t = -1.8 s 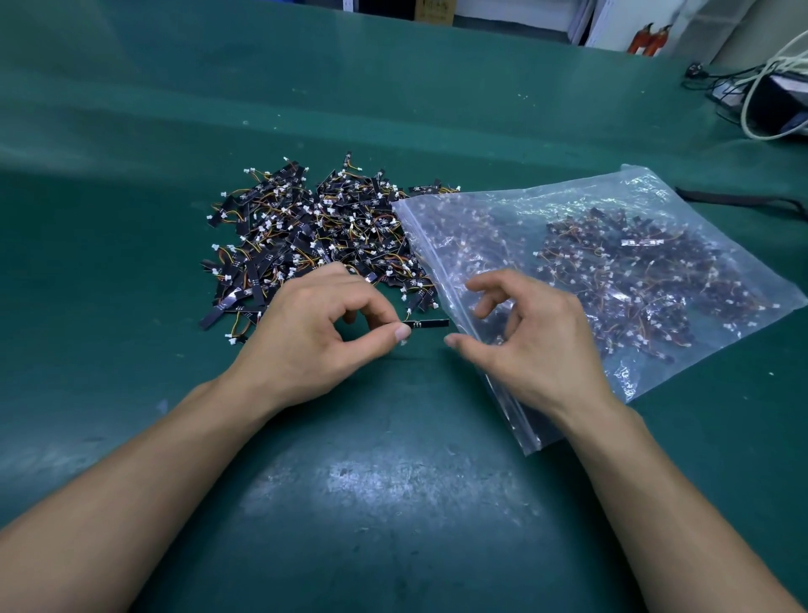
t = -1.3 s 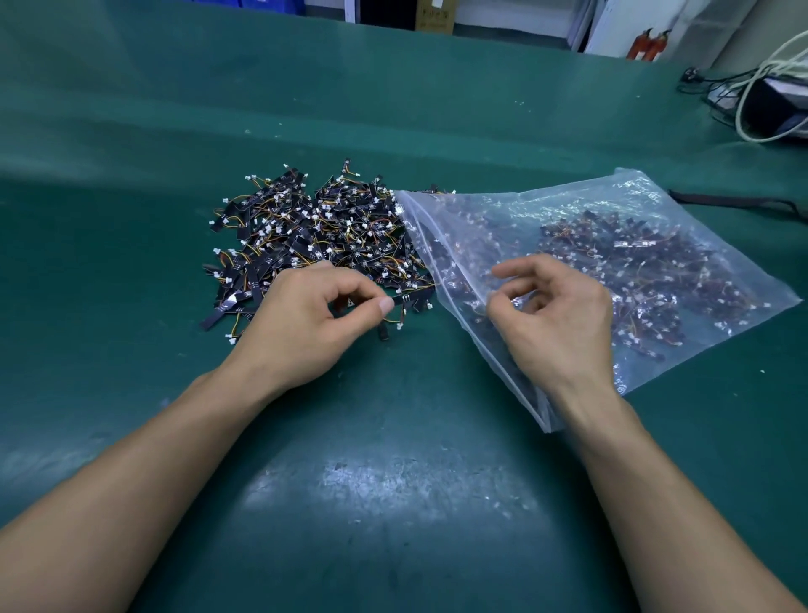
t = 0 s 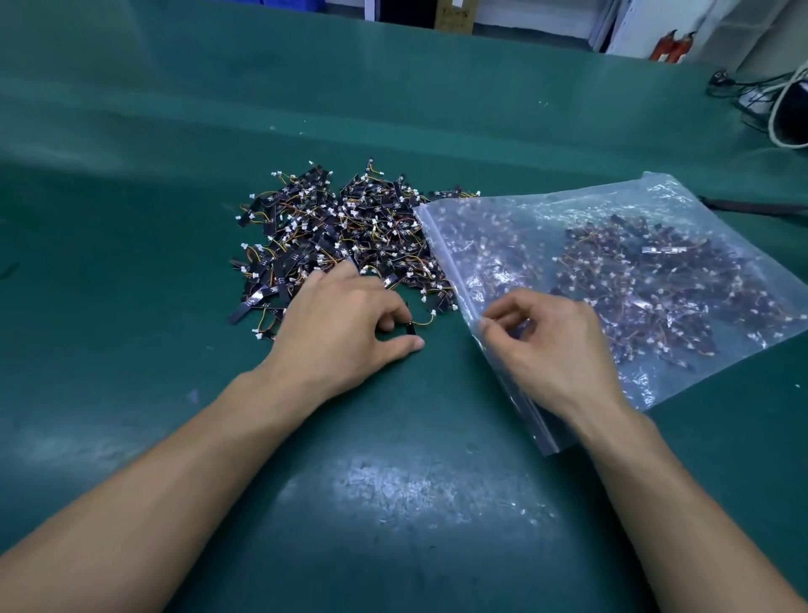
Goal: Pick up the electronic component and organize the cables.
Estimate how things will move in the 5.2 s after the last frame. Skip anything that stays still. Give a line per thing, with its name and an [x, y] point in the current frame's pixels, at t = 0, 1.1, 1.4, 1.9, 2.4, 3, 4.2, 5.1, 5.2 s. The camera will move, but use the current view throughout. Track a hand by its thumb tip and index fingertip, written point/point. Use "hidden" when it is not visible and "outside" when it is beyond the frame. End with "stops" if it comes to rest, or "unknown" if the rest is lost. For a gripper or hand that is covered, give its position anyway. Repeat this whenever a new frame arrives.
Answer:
small black wired component 2: [414, 327] [440, 326] [441, 326] [443, 330] stops
left hand: [430, 339]/[411, 317] [425, 320]/[418, 325] [426, 320]/[420, 326] [436, 325]/[428, 323] [427, 330]/[421, 335] [425, 330]/[422, 335] [425, 336]/[423, 335] [433, 333]/[430, 331] [431, 331]/[430, 332]
right hand: [483, 320]/[487, 322] [453, 328]/[452, 335] [453, 326]/[454, 338] [453, 330]/[453, 346] [450, 329]/[450, 341] [447, 331]/[449, 349] [451, 333]/[449, 343] [449, 335]/[448, 353] [451, 334]/[451, 352]

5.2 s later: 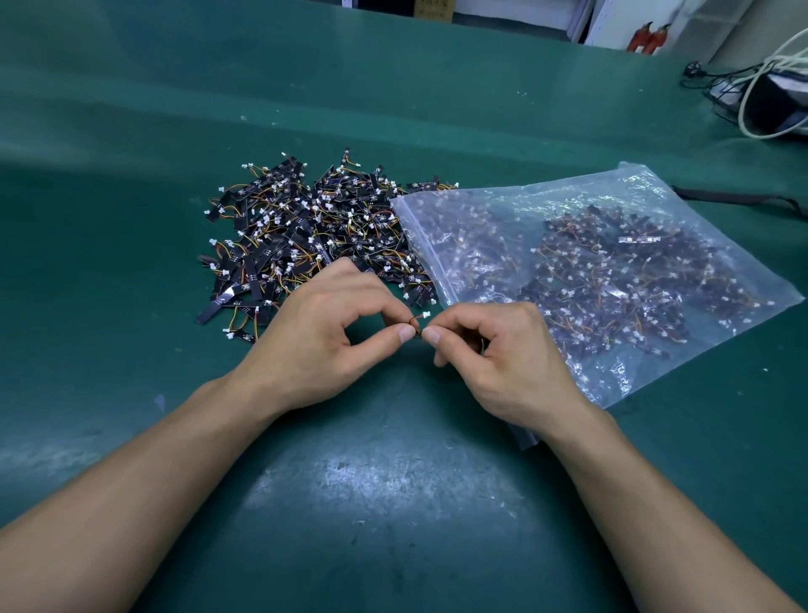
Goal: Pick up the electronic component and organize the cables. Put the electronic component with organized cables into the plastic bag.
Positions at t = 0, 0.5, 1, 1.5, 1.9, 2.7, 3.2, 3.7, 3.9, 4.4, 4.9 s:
translucent plastic zip bag of components: [592, 278] [592, 278] [592, 278] [592, 278] [592, 278] [592, 278] [592, 278] [592, 278] [592, 278] [592, 270] [605, 264]
small black wired component 2: [418, 329] [420, 325] [416, 325] [415, 324] [416, 324] [415, 323] [416, 323] [415, 325] [421, 321] [414, 308] [491, 299]
left hand: [408, 326]/[407, 327] [409, 328]/[403, 328] [406, 325]/[400, 328] [402, 326]/[399, 327] [405, 326]/[402, 327] [402, 322]/[399, 327] [405, 324]/[399, 328] [400, 325]/[397, 329] [398, 321]/[392, 328] [398, 310]/[383, 321] [486, 290]/[467, 305]
right hand: [429, 328]/[429, 347] [433, 323]/[431, 337] [428, 326]/[423, 334] [428, 322]/[429, 339] [430, 323]/[430, 340] [431, 322]/[428, 333] [429, 322]/[430, 336] [427, 327]/[428, 339] [440, 329]/[431, 315] [485, 301]/[474, 277] [512, 282]/[505, 252]

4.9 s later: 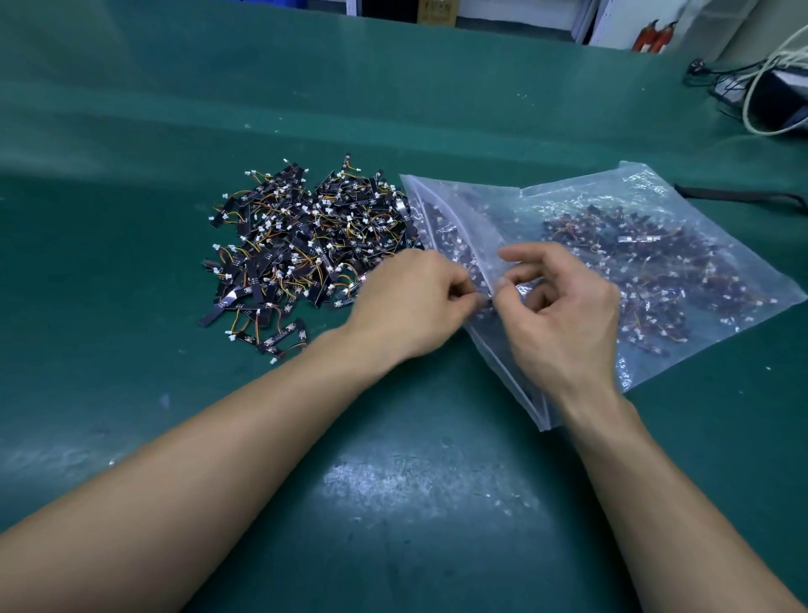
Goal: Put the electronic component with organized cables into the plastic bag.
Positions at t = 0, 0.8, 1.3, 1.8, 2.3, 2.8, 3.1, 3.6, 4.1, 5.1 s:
translucent plastic zip bag of components: [598, 263] [590, 276] stops
small black wired component 3: hidden hidden [412, 308] [408, 310] [408, 305] [426, 300] [427, 320] [422, 320] [422, 322] [420, 313]
left hand: [482, 291]/[464, 306] [394, 313]/[387, 290] [411, 317]/[411, 296] [402, 325]/[386, 315] [392, 301]/[388, 302] [400, 294]/[393, 299] [410, 310]/[404, 313] [410, 315]/[404, 321] [411, 321]/[405, 322] [410, 309]/[402, 314]
right hand: [506, 282]/[499, 253] [458, 311]/[462, 293] [457, 307]/[462, 294] [455, 307]/[460, 296] [458, 307]/[461, 297] [446, 301]/[446, 285] [440, 310]/[438, 323] [434, 315]/[428, 325] stops

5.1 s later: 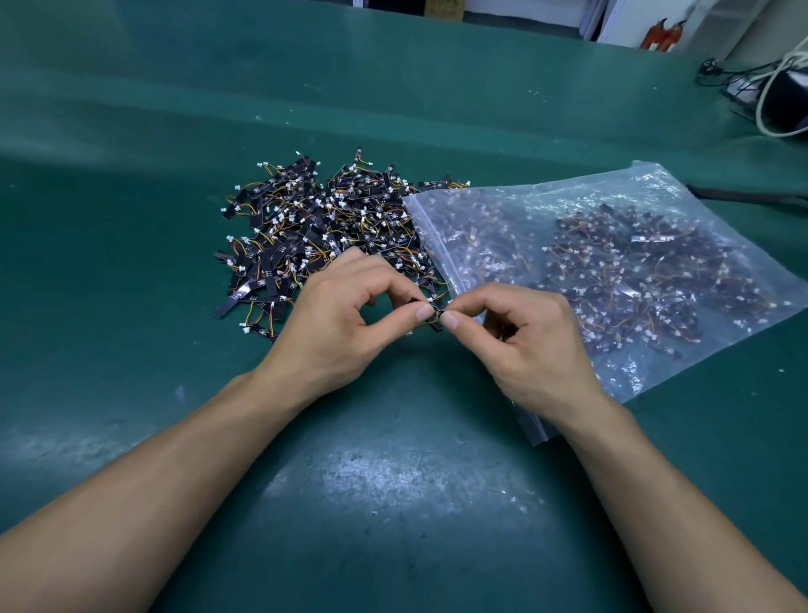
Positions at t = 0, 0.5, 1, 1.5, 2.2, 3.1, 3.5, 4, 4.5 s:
small black wired component 3: [437, 308] [467, 300] [449, 304] [437, 310] stops
left hand: [427, 305]/[418, 310] [418, 291]/[421, 292] [423, 308]/[420, 317] [425, 313]/[419, 320] stops
right hand: [447, 313]/[448, 320] [450, 314]/[460, 321] [446, 310]/[444, 302] [444, 308]/[436, 313] [445, 308]/[443, 326] [444, 311]/[441, 332] [440, 316]/[437, 335] [444, 310]/[439, 327] [447, 308]/[440, 323]

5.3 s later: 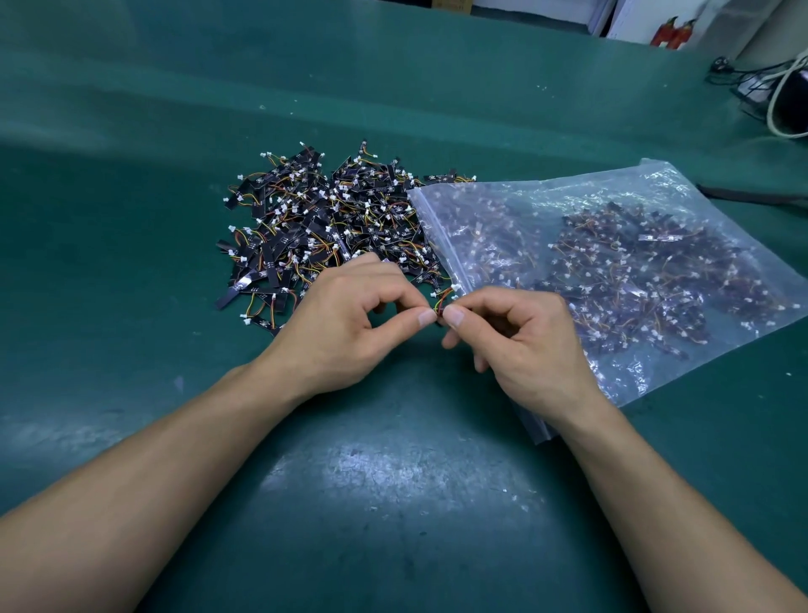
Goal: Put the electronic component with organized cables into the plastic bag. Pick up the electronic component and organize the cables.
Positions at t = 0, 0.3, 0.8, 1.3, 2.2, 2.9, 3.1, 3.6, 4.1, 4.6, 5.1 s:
translucent plastic zip bag of components: [609, 272] [609, 272] [609, 272] [609, 272] [609, 272] [622, 263] [628, 264] [623, 266] [608, 272] stops
small black wired component 3: [439, 311] [438, 311] [434, 314] [439, 317] [444, 300] [435, 275] [499, 286] [493, 291] hidden hidden hidden
small black wired component 4: hidden hidden hidden hidden [434, 315] [434, 315] [434, 314] [432, 313] [430, 313] [432, 293] [440, 310]
left hand: [427, 310]/[420, 321] [428, 310]/[418, 321] [425, 312]/[418, 324] [430, 319]/[423, 327] [421, 301]/[411, 314] [422, 271]/[416, 288] [483, 272]/[471, 284] [482, 287]/[475, 277] [456, 329]/[424, 308] [408, 263]/[411, 273] [430, 295]/[426, 305]
right hand: [450, 307]/[442, 322] [448, 308]/[443, 323] [439, 311]/[435, 324] [445, 312]/[440, 329] [446, 318]/[462, 302] [519, 278]/[509, 267] [529, 270]/[519, 257] [517, 274]/[509, 264] [482, 298]/[484, 297] [452, 312]/[450, 297] [447, 315]/[446, 326]

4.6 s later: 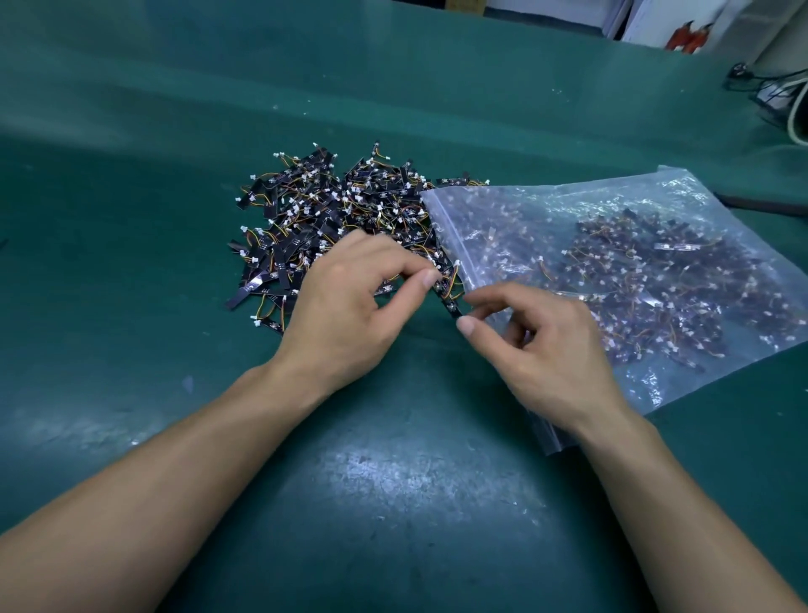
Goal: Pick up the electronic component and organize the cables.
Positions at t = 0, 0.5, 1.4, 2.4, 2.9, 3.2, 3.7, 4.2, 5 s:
small black wired component 4: [447, 300] [455, 317] [458, 317] [454, 314] [454, 316] [467, 327] [475, 312] [464, 304] [467, 305]
left hand: [422, 268]/[424, 278] [444, 301]/[439, 311] [446, 303]/[457, 303] [437, 302]/[440, 308] [442, 308]/[437, 315] [450, 316]/[440, 322] [449, 303]/[446, 313] [449, 321]/[437, 329] [447, 308]/[448, 310]
right hand: [465, 319]/[464, 303] [460, 321]/[458, 333] [461, 324]/[461, 341] [461, 323]/[458, 333] [462, 325]/[461, 335] [479, 305]/[478, 271] [474, 302]/[471, 280] [460, 306]/[466, 308] [473, 299]/[475, 310]

